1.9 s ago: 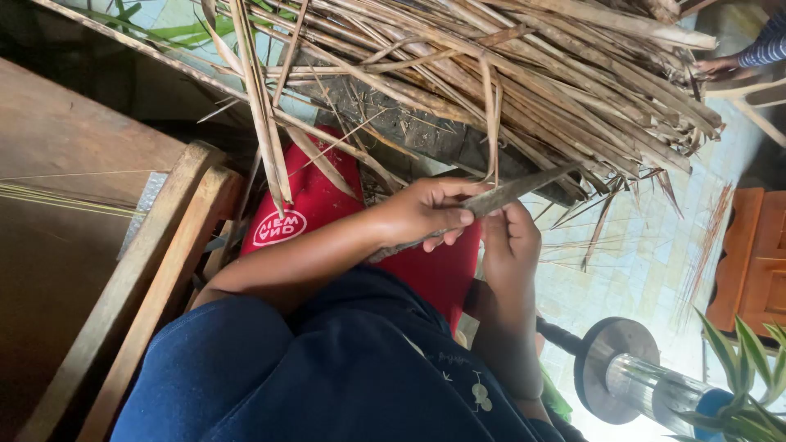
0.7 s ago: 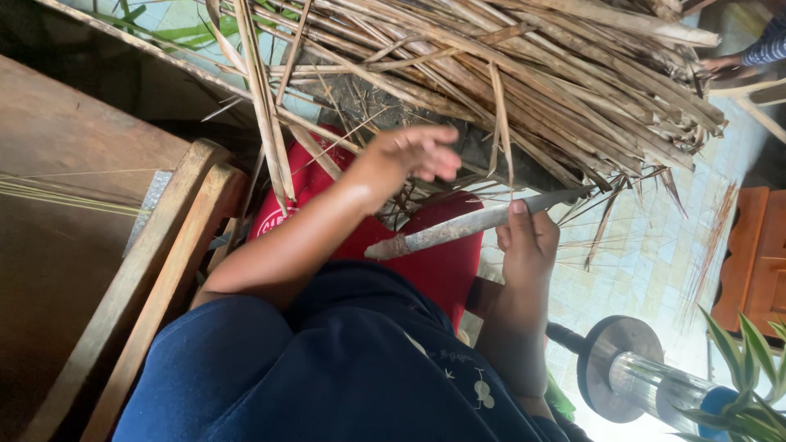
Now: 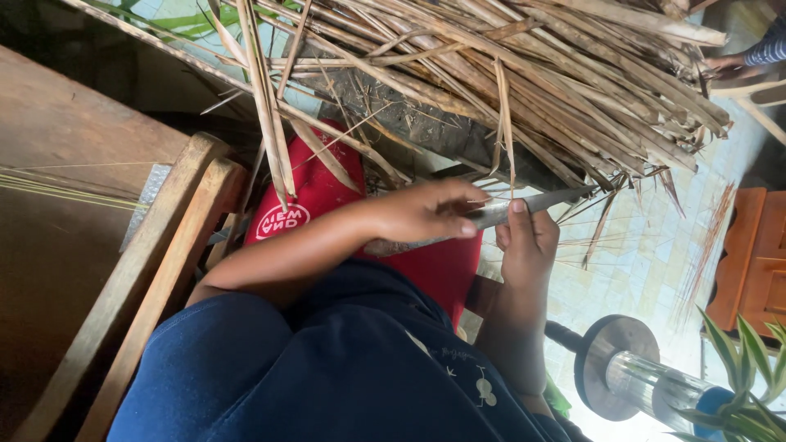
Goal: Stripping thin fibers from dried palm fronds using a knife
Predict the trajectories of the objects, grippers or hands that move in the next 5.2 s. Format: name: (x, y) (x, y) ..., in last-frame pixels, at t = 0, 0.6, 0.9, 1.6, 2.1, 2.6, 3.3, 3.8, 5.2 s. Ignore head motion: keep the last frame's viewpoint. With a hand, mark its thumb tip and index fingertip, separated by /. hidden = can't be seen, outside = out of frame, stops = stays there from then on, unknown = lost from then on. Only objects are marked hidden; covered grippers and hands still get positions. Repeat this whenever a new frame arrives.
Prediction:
long metal knife: (483, 217) (491, 217) (483, 194) (490, 209) (483, 189) (480, 173) (473, 158) (472, 153) (474, 164)
thin dried palm leaf rib: (511, 166) (523, 162) (505, 153) (496, 179) (484, 179) (482, 178) (478, 179) (482, 185) (473, 176)
left hand: (474, 230)/(487, 209) (475, 224)/(477, 238) (475, 202)/(492, 183) (476, 215)/(504, 189) (469, 201)/(487, 154) (465, 190)/(464, 119) (461, 176)/(465, 122) (455, 171)/(461, 137) (458, 180)/(470, 126)
right hand: (522, 201)/(507, 225) (526, 203)/(516, 225) (515, 208)/(502, 199) (497, 210)/(483, 219) (488, 204)/(473, 210) (485, 207)/(469, 205) (484, 207)/(468, 202) (484, 204)/(485, 185) (482, 210)/(466, 200)

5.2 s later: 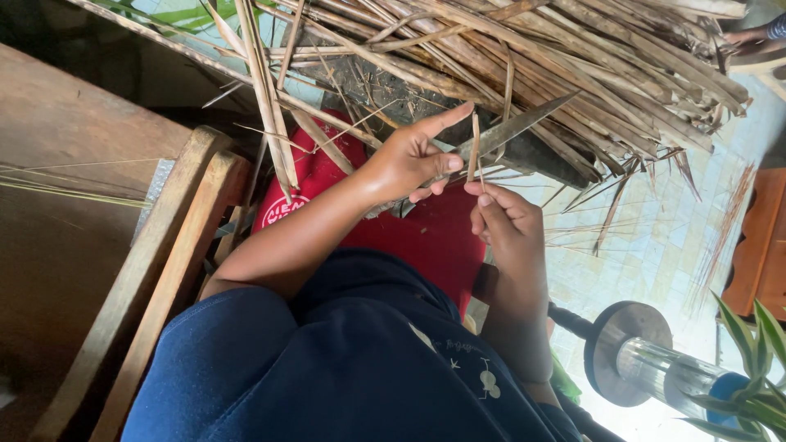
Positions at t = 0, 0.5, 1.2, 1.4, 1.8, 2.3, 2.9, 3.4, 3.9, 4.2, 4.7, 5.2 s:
long metal knife: (474, 147) (443, 123) (482, 197) (481, 197) (466, 166) (476, 192) (481, 193) (477, 199) (486, 198) stops
thin dried palm leaf rib: (474, 160) (486, 164) (496, 165) (496, 167) (485, 167) (486, 157) (487, 161) (491, 162) (499, 167) (500, 168) (491, 165) (493, 165)
left hand: (458, 164)/(470, 108) (437, 128)/(451, 103) (470, 205)/(499, 165) (470, 205)/(499, 175) (459, 176)/(478, 151) (471, 194)/(500, 161) (478, 209)/(495, 178) (465, 180)/(454, 179) (482, 206)/(475, 219) (481, 204)/(479, 219) (470, 208)/(501, 178) (477, 203)/(505, 177)
right hand: (484, 196)/(467, 185) (488, 193)/(474, 181) (494, 190)/(481, 181) (492, 187)/(476, 196) (490, 192)/(475, 188) (487, 192)/(469, 202) (497, 185)/(480, 213) (501, 184)/(485, 217) (508, 185)/(492, 216) (510, 187)/(494, 213) (496, 194)/(490, 200) (500, 190)/(496, 207)

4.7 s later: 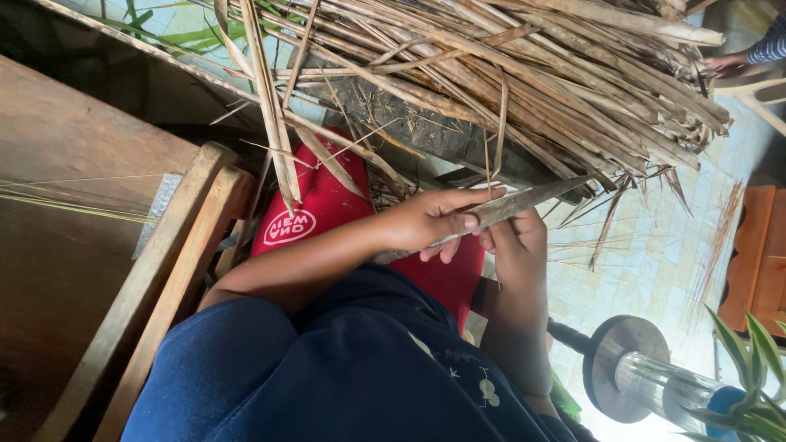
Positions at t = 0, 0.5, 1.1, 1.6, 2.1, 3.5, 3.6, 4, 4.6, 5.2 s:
long metal knife: (484, 215) (486, 213) (469, 179) (462, 166) (475, 208) (463, 161) (464, 164) (450, 150) (430, 133) (468, 186)
left hand: (469, 221)/(499, 192) (475, 216)/(502, 191) (465, 181)/(483, 154) (453, 169)/(473, 144) (472, 211)/(497, 180) (452, 166)/(475, 136) (454, 173)/(481, 143) (440, 157)/(459, 127) (423, 137)/(440, 104) (460, 192)/(489, 167)
right hand: (494, 207)/(488, 213) (498, 203)/(494, 219) (505, 207)/(502, 208) (502, 206)/(501, 208) (511, 201)/(507, 206) (507, 206)/(505, 198) (504, 205)/(502, 194) (497, 204)/(491, 193) (498, 212)/(496, 201) (492, 213)/(493, 201)

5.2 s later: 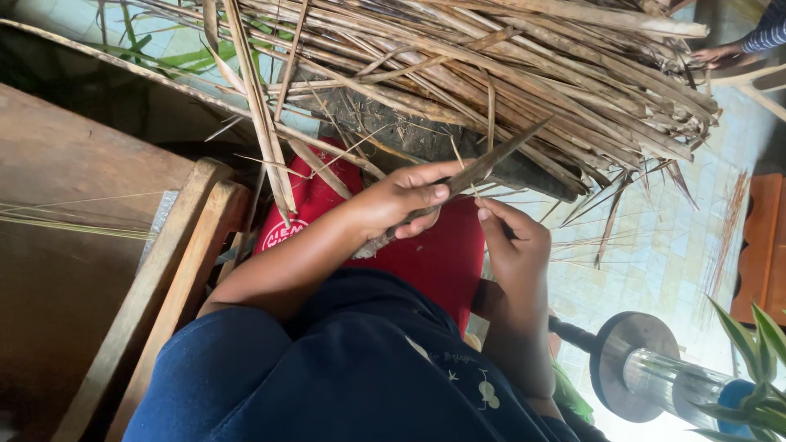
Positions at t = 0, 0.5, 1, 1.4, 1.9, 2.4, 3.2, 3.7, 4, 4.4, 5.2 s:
long metal knife: (454, 185) (442, 164) (418, 149) (427, 156) (483, 216) (456, 166) (484, 208) (480, 213) (482, 218) (451, 162) (476, 197)
thin dried palm leaf rib: (473, 187) (468, 187) (472, 184) (501, 180) (488, 183) (490, 191) (490, 182) (489, 182) (493, 184) (493, 186) (504, 175)
left hand: (446, 192)/(475, 165) (429, 174)/(455, 147) (410, 154)/(431, 122) (417, 164)/(441, 131) (467, 226)/(490, 189) (444, 173)/(469, 143) (469, 218)/(495, 189) (466, 224)/(494, 196) (472, 226)/(499, 191) (438, 176)/(455, 133) (464, 209)/(489, 164)
right hand: (481, 212)/(481, 199) (480, 216)/(481, 205) (486, 214)/(484, 207) (508, 209)/(497, 203) (498, 210)/(488, 220) (500, 212)/(494, 209) (501, 206)/(491, 210) (497, 206)/(487, 222) (502, 206)/(493, 218) (507, 207)/(498, 204) (513, 199)/(508, 194)

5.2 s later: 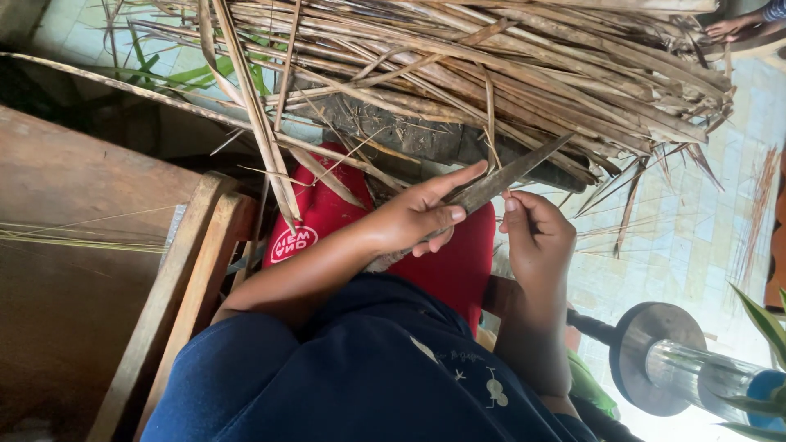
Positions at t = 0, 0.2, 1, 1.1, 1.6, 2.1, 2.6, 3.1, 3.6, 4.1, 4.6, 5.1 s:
long metal knife: (472, 199) (477, 206) (479, 217) (475, 209) (424, 142) (444, 171) (474, 207) (460, 188) (470, 214) (477, 214) (477, 207) (474, 206)
thin dried palm leaf rib: (500, 174) (498, 174) (491, 183) (489, 182) (494, 181) (501, 175) (482, 177) (482, 181) (483, 177) (495, 184) (502, 169) (466, 183)
left hand: (459, 212)/(483, 165) (464, 217)/(488, 167) (466, 227)/(494, 192) (464, 219)/(492, 184) (413, 163)/(426, 117) (436, 183)/(456, 145) (458, 220)/(484, 187) (449, 203)/(472, 164) (457, 227)/(482, 192) (461, 231)/(469, 237) (462, 222)/(462, 232) (461, 217)/(488, 186)
right hand: (511, 199)/(506, 194) (508, 200)/(502, 200) (501, 204)/(493, 214) (500, 202)/(493, 209) (507, 209)/(498, 208) (509, 197)/(500, 195) (494, 202)/(487, 210) (495, 204)/(486, 202) (496, 208)/(485, 214) (507, 202)/(495, 229) (501, 201)/(496, 214) (484, 206)/(477, 203)

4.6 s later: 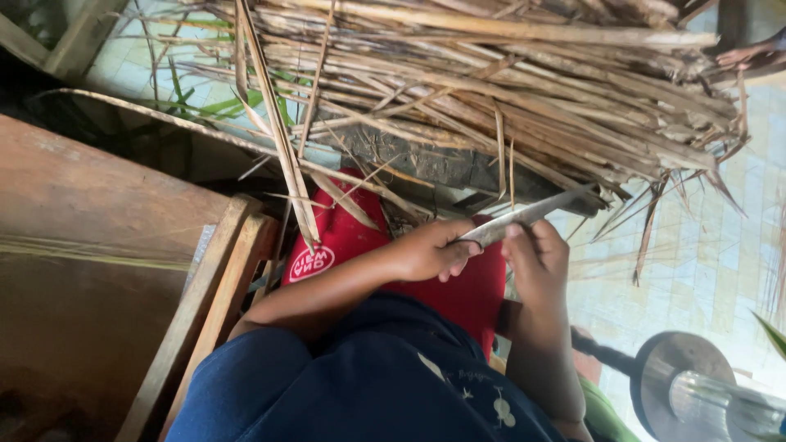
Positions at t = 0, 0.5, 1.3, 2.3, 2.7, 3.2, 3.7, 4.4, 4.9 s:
long metal knife: (489, 232) (485, 231) (485, 214) (506, 201) (498, 202) (503, 232) (491, 213) (494, 218) (501, 229)
thin dried palm leaf rib: (512, 196) (477, 209) (494, 178) (524, 174) (514, 180) (516, 196) (524, 191) (519, 189) (513, 199)
left hand: (474, 246)/(475, 256) (473, 241)/(499, 213) (477, 222)/(501, 192) (496, 215)/(519, 173) (484, 217)/(507, 177) (489, 242)/(518, 207) (480, 224)/(504, 188) (475, 230)/(504, 198) (482, 242)/(509, 209)
right hand: (512, 227)/(507, 239) (495, 232)/(488, 228) (511, 207)/(505, 209) (542, 207)/(535, 202) (530, 211)/(527, 204) (539, 222)/(532, 224) (540, 211)/(535, 207) (534, 215)/(529, 210) (530, 219)/(526, 218)

